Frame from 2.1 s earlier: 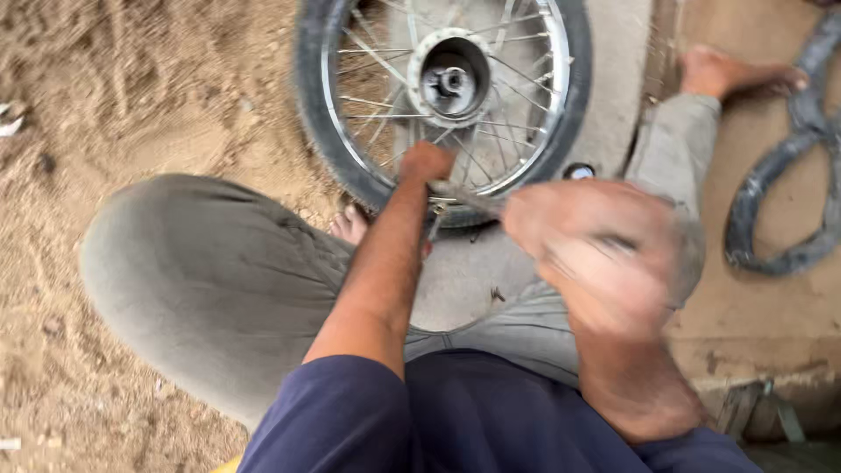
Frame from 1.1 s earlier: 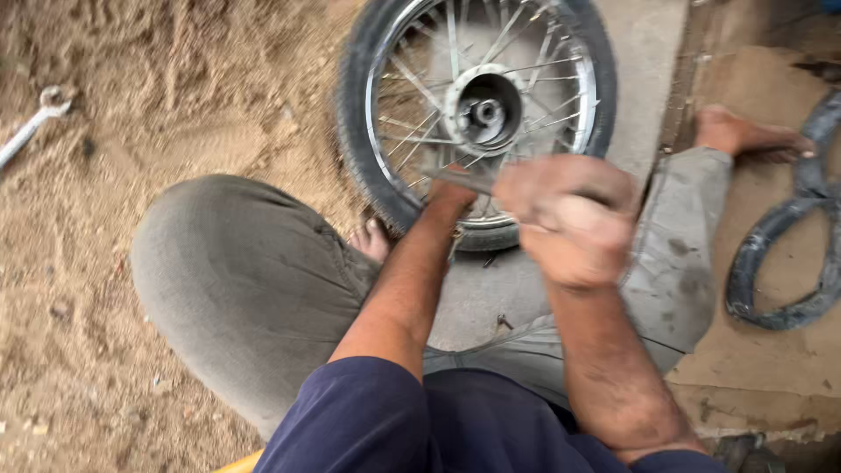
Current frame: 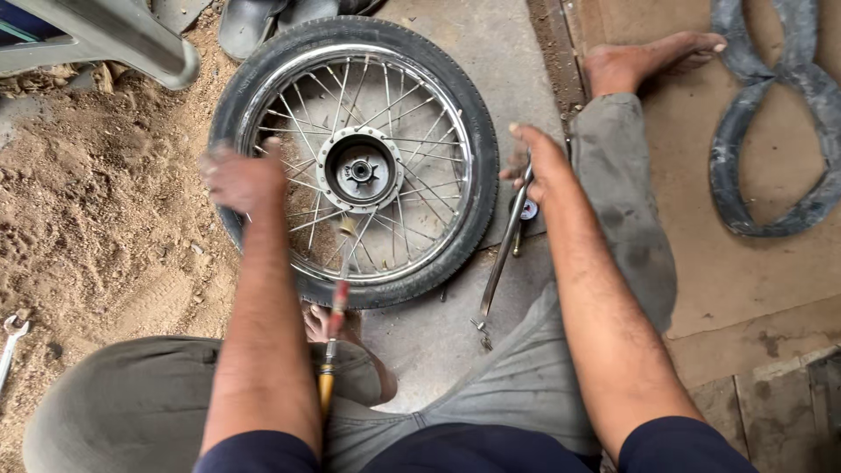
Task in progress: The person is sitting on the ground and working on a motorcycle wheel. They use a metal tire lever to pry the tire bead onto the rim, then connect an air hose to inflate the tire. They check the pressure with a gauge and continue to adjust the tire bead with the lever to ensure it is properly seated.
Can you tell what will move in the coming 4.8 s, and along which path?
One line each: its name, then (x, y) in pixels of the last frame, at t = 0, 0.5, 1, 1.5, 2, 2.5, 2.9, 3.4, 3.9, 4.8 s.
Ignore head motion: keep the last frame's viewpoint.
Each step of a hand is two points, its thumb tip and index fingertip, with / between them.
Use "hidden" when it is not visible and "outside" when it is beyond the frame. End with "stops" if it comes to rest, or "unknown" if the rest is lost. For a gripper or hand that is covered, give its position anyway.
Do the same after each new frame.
spoked motorcycle wheel with tire: (356, 164) (372, 135) (321, 67) (273, 114) (253, 110) (306, 82) (424, 28) (428, 29) (428, 27) (296, 114)
flat steel tire lever: (507, 242) (513, 215) (514, 129) (516, 188) (473, 228) (497, 215) (568, 177) (558, 123) (485, 80) (607, 63)
left hand: (277, 147)/(215, 148) (219, 128)/(213, 154) (18, 126)/(76, 86) (231, 148)/(123, 38) (198, 159)/(93, 43) (271, 72)/outside (337, 95)/(252, 35) outside outside (230, 151)/(107, 49)
right hand: (517, 130)/(519, 136) (525, 121)/(525, 127) (537, 35)/outside (526, 83)/(541, 66) (475, 217)/(483, 202) (518, 241)/(528, 253) (547, 206)/(545, 219) (542, 116)/(529, 121) (462, 80)/(444, 94) (541, 150)/(539, 145)

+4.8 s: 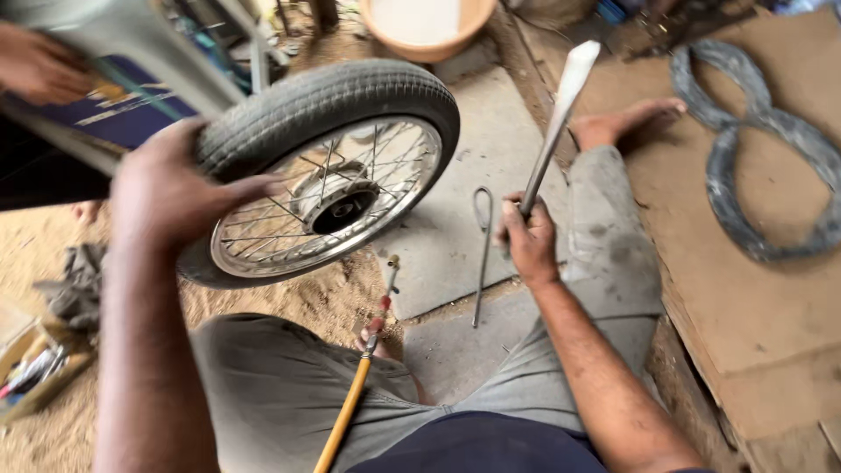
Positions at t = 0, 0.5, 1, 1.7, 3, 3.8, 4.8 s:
spoked motorcycle wheel with tire: (322, 177) (237, 243) (259, 228) (330, 174) (289, 184) (286, 192) (283, 185)
flat steel tire lever: (548, 145) (407, 210) (429, 173) (465, 198) (426, 201) (471, 187) (396, 201)
left hand: (275, 190)/(218, 136) (195, 258)/(96, 220) (327, 172)/(264, 149) (273, 209)/(220, 150) (273, 210)/(214, 139) (273, 244)/(243, 169) (253, 233)/(216, 160)
right hand: (508, 208)/(508, 206) (423, 229)/(434, 209) (450, 211)/(457, 218) (472, 223)/(484, 187) (441, 241)/(452, 210) (486, 221)/(499, 175) (412, 244)/(426, 210)

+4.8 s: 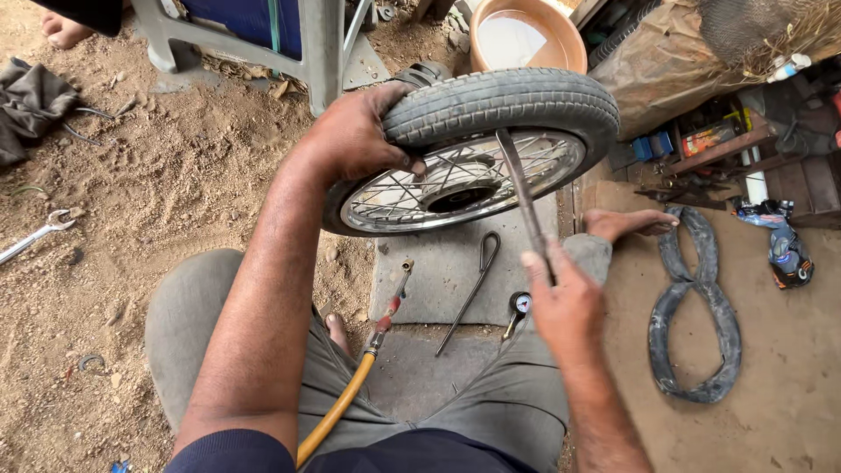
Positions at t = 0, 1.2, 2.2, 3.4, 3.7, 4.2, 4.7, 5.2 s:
spoked motorcycle wheel with tire: (470, 155) (457, 156) (465, 156) (471, 156) (480, 144) (468, 150) (458, 147) (469, 128)
flat steel tire lever: (530, 217) (541, 182) (626, 194) (628, 186) (632, 191) (587, 172) (559, 164) (635, 142)
left hand: (420, 177)/(422, 100) (405, 129)/(403, 109) (463, 150)/(442, 80) (468, 146)/(459, 68) (462, 108)/(440, 37) (442, 58)/(421, 68) (428, 73)/(395, 59) (364, 174)/(335, 130)
right hand: (526, 257)/(548, 237) (539, 211)/(560, 186) (613, 203)/(630, 176) (638, 220)/(659, 172) (651, 230)/(664, 186) (605, 216)/(621, 188) (574, 210)/(587, 185) (654, 184)/(665, 162)

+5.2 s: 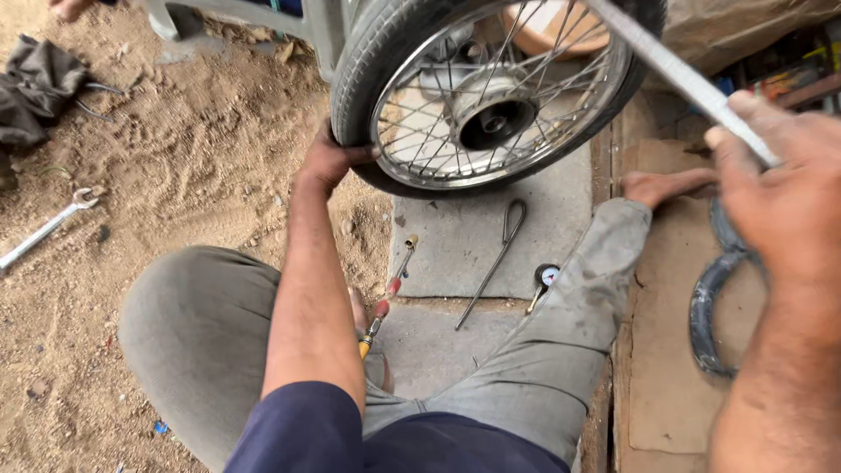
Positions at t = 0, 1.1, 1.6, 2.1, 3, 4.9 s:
spoked motorcycle wheel with tire: (494, 87) (477, 98) (481, 93) (460, 79) (460, 63) (490, 83)
flat steel tire lever: (703, 95) (685, 89) (691, 53) outside outside (604, 132)
left hand: (379, 147)/(345, 99) (432, 191)/(438, 167) (426, 187)/(428, 172) (500, 182)/(497, 178) (568, 151)/(558, 147) outside
right hand: (726, 147)/(744, 118) (696, 155)/(702, 115) (671, 141)/(705, 112) (630, 152)/(643, 129) (650, 164)/(666, 148) (548, 201)/(575, 181)

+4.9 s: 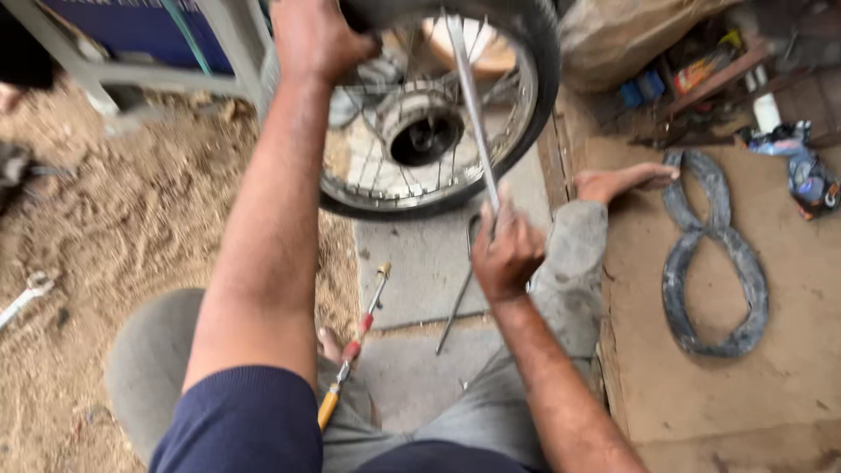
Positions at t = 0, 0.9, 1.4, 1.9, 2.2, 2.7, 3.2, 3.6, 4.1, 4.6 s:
spoked motorcycle wheel with tire: (420, 105) (424, 103) (428, 128) (440, 123) (444, 116) (449, 134) (432, 134) (429, 145) (438, 164) (458, 213)
flat steel tire lever: (480, 138) (570, 155) (748, 134) (518, 263) (485, 322) (485, 356) stops
metal rod with loop handle: (463, 289) (463, 289) (463, 289) (463, 289) (463, 289) (463, 289) (479, 264) (506, 363) stops
left hand: (372, 34)/(349, 2) (379, 72)/outside (378, 109)/(344, 25) (393, 87)/(355, 41) (390, 68)/(372, 49) (352, 75)/(347, 71) (324, 54)/(306, 79) (287, 63)/(268, 97) (329, 204)/(287, 211) (375, 251)/(345, 248)
right hand: (489, 205)/(507, 182) (581, 211)/(597, 184) (715, 174)/(715, 169) (513, 234)/(507, 247) (474, 315)/(484, 329) (519, 247)/(524, 252) (474, 278)/(482, 284) (576, 185)/(583, 174) (507, 204)/(556, 175) (528, 275)/(529, 267)

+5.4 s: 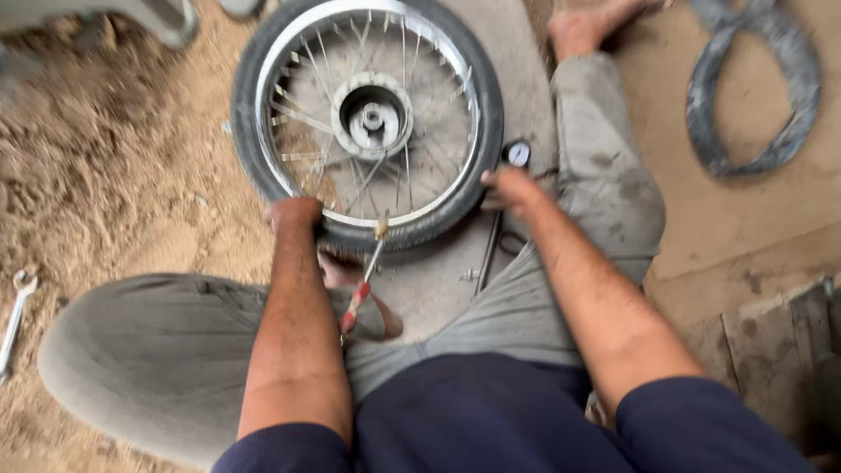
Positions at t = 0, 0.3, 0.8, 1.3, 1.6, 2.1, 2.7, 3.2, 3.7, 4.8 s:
spoked motorcycle wheel with tire: (368, 121) (367, 128) (363, 129) (369, 141) (357, 143) (356, 156) (356, 130) (333, 128) (368, 124) (362, 131)
flat steel tire lever: (490, 247) (490, 247) (490, 247) (488, 225) (471, 234) (454, 233) (469, 205) stops
yellow air hose with metal nozzle: (346, 328) (346, 328) (346, 328) (346, 328) (346, 328) (346, 328) (346, 328) (346, 328) (298, 329) (394, 203)
left hand: (303, 194)/(270, 200) (298, 179)/(248, 164) (347, 140)/(326, 143) (354, 131)/(337, 137) (357, 130)/(344, 131) (372, 139)/(369, 137) (419, 213)/(420, 185) (387, 186)/(364, 180) (284, 172)/(264, 169) (377, 262)/(386, 190)
right hand: (483, 175)/(481, 173) (524, 166)/(521, 165) (478, 281)/(476, 271) (488, 253)/(486, 252) (485, 255)/(482, 248) (502, 213)/(502, 211) (481, 145)/(482, 161) (444, 250)/(453, 249) (296, 384)/(266, 378) (408, 93)/(412, 106)

